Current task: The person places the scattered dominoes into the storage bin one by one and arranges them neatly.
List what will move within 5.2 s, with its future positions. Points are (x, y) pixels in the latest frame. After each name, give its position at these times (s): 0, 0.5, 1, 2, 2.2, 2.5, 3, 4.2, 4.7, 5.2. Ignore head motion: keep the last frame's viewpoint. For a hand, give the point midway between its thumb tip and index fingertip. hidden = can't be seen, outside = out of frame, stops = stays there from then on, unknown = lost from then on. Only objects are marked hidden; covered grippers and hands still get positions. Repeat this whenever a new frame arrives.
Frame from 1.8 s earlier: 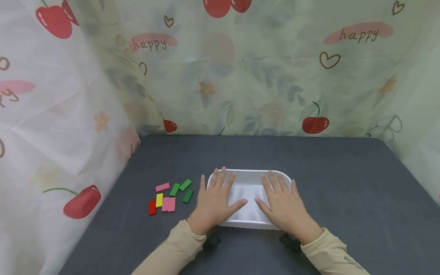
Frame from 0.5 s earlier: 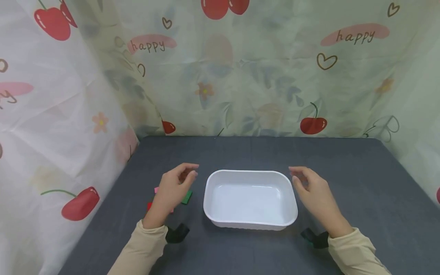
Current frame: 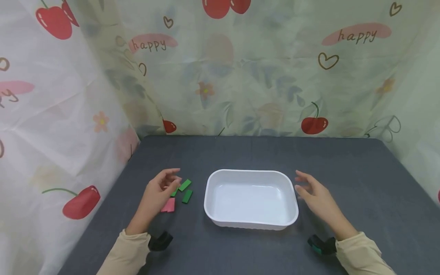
dark green domino: (187, 196) (187, 196) (187, 196) (188, 196) (187, 195) (189, 182) (224, 179) (243, 200) stops
left hand: (183, 174) (185, 188) (188, 192) (189, 194) (189, 192) (191, 181) (224, 178) (243, 200) stops
right hand: (292, 176) (290, 184) stops

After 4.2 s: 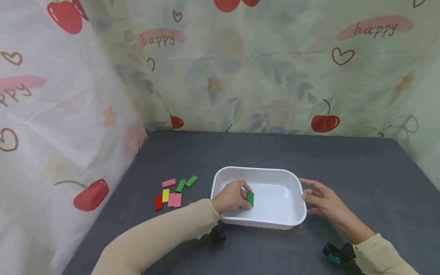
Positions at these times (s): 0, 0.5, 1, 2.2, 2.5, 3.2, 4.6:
dark green domino: (250, 199) (251, 199) (251, 199) (281, 201) (284, 201) stops
left hand: (250, 198) (250, 199) (247, 198) (274, 202) (277, 201) (279, 200) (182, 170)

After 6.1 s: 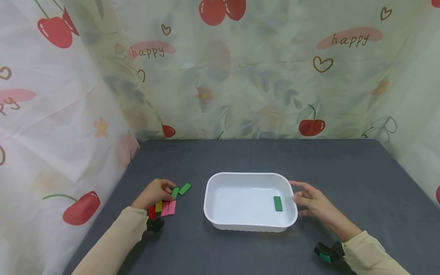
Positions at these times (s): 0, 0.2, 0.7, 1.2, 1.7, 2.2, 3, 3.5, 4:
green domino: (175, 192) (176, 191) (176, 189) (177, 189) (177, 172) (198, 159) (241, 184) (250, 191) (251, 195)
left hand: (177, 191) (178, 189) (179, 187) (179, 188) (179, 172) (199, 159) (240, 182) (249, 191) (249, 194)

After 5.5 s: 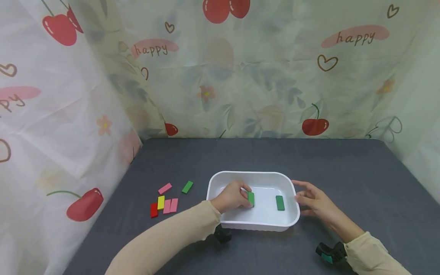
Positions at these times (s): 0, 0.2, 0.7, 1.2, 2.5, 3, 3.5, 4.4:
green domino: (251, 199) (251, 200) (252, 201) (252, 201) (274, 203) stops
left hand: (250, 197) (251, 199) (250, 200) (248, 202) (268, 204) (269, 204) unknown

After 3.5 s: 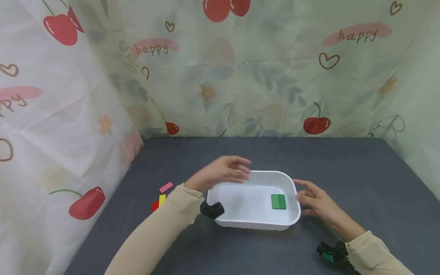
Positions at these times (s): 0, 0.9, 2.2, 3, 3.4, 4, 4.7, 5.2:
green domino: (188, 186) (188, 186) (224, 172) (252, 193) (249, 199) stops

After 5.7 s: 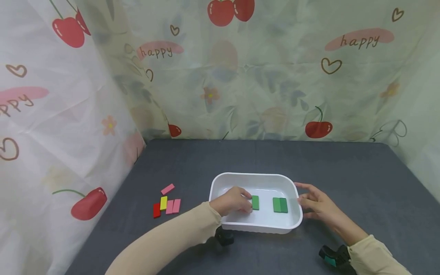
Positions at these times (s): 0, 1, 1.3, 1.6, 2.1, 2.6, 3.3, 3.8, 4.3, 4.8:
green domino: (255, 202) (269, 204) stops
left hand: (250, 203) (264, 205) (265, 206) (265, 206) (257, 186) (194, 159) (158, 189) (158, 204) (160, 208) (159, 208)

